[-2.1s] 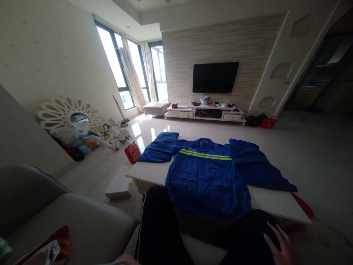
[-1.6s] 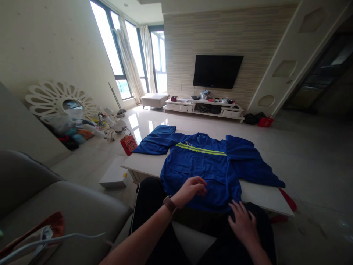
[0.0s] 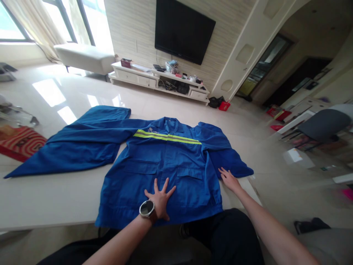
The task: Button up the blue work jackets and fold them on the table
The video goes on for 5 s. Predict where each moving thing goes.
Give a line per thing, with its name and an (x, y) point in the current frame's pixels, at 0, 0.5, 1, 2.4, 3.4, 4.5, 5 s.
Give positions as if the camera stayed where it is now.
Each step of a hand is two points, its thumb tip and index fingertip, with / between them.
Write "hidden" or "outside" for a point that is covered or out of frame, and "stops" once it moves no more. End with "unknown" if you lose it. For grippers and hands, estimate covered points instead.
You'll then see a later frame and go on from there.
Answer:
left hand: (166, 224)/(176, 187) (170, 222)/(177, 186) (159, 183)/(161, 175) (178, 172)/(175, 179) (184, 204)/(188, 217) (166, 203)/(163, 193) (160, 209)/(160, 208)
right hand: (222, 174)/(218, 169) (184, 177)/(182, 168) (167, 189)/(163, 182) (173, 170)/(176, 174) (189, 157)/(190, 161) (170, 191)/(164, 188) (168, 191)/(170, 190)

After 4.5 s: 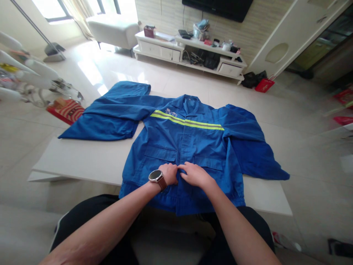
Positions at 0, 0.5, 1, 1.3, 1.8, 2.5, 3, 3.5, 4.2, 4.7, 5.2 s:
left hand: (177, 184)/(175, 173) (171, 188)/(171, 186) (182, 183)/(175, 182) (187, 180)/(180, 180) (182, 176)/(181, 177) (181, 175)/(184, 173) stops
right hand: (182, 174)/(177, 169) (180, 173)/(182, 173) (186, 169)/(182, 164) (183, 170)/(182, 161) (186, 172)/(187, 172) (192, 172)/(190, 173) (185, 173)/(188, 174) (188, 170)/(186, 168) (189, 171)/(186, 170) (184, 169)/(186, 173) (186, 168)/(187, 173)

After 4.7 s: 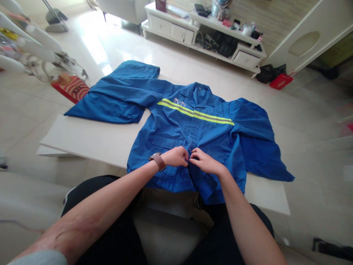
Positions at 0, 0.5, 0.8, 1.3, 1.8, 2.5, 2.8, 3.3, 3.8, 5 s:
left hand: (186, 165)/(188, 164) (186, 165)/(187, 164) (181, 170)/(181, 169) (183, 157)/(185, 154) (192, 150)/(189, 147) (194, 151)/(193, 154) (195, 152)/(194, 155) (196, 151)/(192, 154) (192, 150)/(195, 146) (192, 148)/(195, 147)
right hand: (190, 159)/(191, 163) (192, 159)/(193, 164) (199, 152)/(202, 158) (199, 153)/(207, 158) (194, 159)/(205, 162) (196, 149)/(199, 149) (201, 148)/(199, 143) (200, 148)/(197, 145) (199, 148)/(194, 149) (198, 146)/(195, 148)

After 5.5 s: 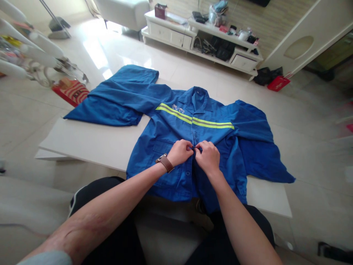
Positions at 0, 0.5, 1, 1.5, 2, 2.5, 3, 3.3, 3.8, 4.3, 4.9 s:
left hand: (190, 151)/(194, 150) (189, 151)/(192, 149) (190, 151)/(193, 148) (191, 152)/(192, 149) (192, 155)/(193, 152) (186, 161)/(188, 161) (192, 139)/(190, 132) (191, 136)/(194, 134) (192, 140)/(195, 139) (193, 140)/(195, 141) (193, 139)/(196, 137)
right hand: (197, 148)/(196, 150) (196, 150)/(194, 151) (197, 148)/(196, 148) (195, 148)/(193, 144) (201, 144)/(196, 135) (205, 149)/(204, 152) (210, 156)/(208, 154) (197, 153)/(199, 153) (202, 141)/(200, 138) (199, 142)/(198, 139) (200, 141)/(197, 142)

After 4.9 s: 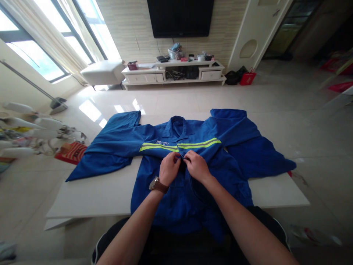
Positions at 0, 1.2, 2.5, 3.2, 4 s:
left hand: (179, 159)/(181, 156) (180, 159)/(185, 159) (177, 169)/(182, 169) (180, 158)/(176, 152) (182, 158)/(180, 151)
right hand: (185, 159)/(183, 161) (186, 158)/(185, 158) (194, 149)/(195, 153) (182, 163)/(190, 167) (184, 157)/(192, 163)

